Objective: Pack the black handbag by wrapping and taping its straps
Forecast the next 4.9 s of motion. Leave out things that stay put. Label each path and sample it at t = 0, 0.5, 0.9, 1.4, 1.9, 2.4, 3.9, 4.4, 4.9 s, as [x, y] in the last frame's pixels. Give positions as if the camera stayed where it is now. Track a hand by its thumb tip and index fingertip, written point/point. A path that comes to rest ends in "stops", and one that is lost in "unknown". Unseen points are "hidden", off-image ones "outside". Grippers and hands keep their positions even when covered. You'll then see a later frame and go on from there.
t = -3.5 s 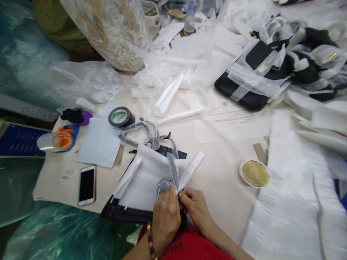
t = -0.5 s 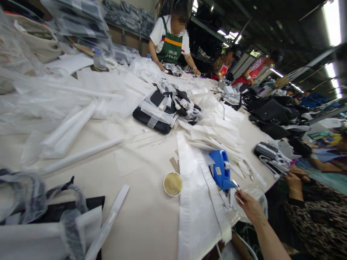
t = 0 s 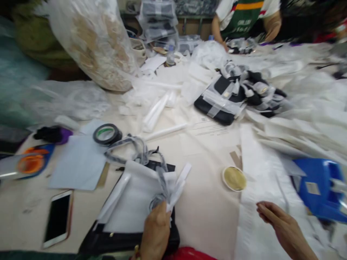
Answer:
black handbag with white foam cover: [136, 208] [136, 208] [136, 208] [136, 208] [136, 208] [136, 208] [137, 214] [123, 217] [124, 209]
short plastic-sleeved strap: [160, 199] [158, 201] [158, 202] [158, 202] [157, 202] [157, 202] [158, 208] stops
piece of clear tape: [255, 206] [166, 210] [166, 209] hidden hidden hidden hidden hidden hidden
left hand: [163, 212]/[168, 216] [161, 213]/[168, 216] [161, 214]/[167, 214] [162, 212]/[163, 204] [163, 213]/[164, 207] [164, 214]/[165, 208] [115, 204]/[111, 202] [88, 240]/[103, 222] [105, 235]/[99, 236]
right hand: [257, 208]/[257, 209] [167, 213]/[167, 219] [165, 210]/[170, 215] [167, 210]/[169, 214] [169, 212]/[173, 208] [166, 211]/[173, 212] [164, 220]/[171, 206] [129, 216]/[135, 203] [137, 158]/[143, 155]

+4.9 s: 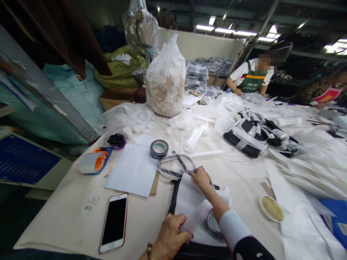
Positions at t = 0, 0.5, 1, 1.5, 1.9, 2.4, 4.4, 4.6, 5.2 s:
black handbag with white foam cover: [196, 215] [202, 220] stops
long plastic-sleeved strap: [177, 165] [185, 178] [190, 176] [190, 171] [190, 163] [180, 162] [130, 207] [141, 205] outside
left hand: [189, 235]/[184, 235] [171, 180]/[176, 171] [191, 178]/[190, 176] [195, 161]/[191, 166] [189, 171]/[177, 167] [150, 162]/[160, 153] unknown
right hand: [192, 172]/[195, 171] [199, 185]/[198, 179] [200, 184]/[196, 182] [192, 175]/[188, 173] [206, 169]/[198, 164] [204, 173]/[198, 165] [194, 182]/[191, 187] [195, 180]/[191, 182] [202, 195]/[196, 188]

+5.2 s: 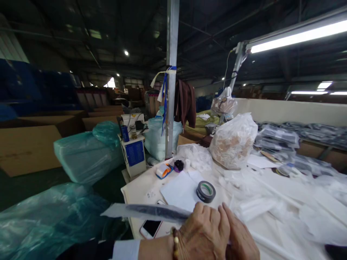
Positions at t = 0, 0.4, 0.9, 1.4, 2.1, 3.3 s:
long plastic-sleeved strap: [160, 213] [200, 220] [194, 245] [198, 252] outside [210, 243]
left hand: [222, 229]/[224, 210] [171, 209]/[172, 205] [177, 257]/outside outside [206, 259]/[202, 257] [199, 250]/[195, 249]

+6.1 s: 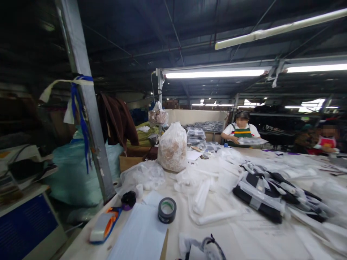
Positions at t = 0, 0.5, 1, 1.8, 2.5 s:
long plastic-sleeved strap: hidden outside [196, 248] [199, 221] [232, 208]

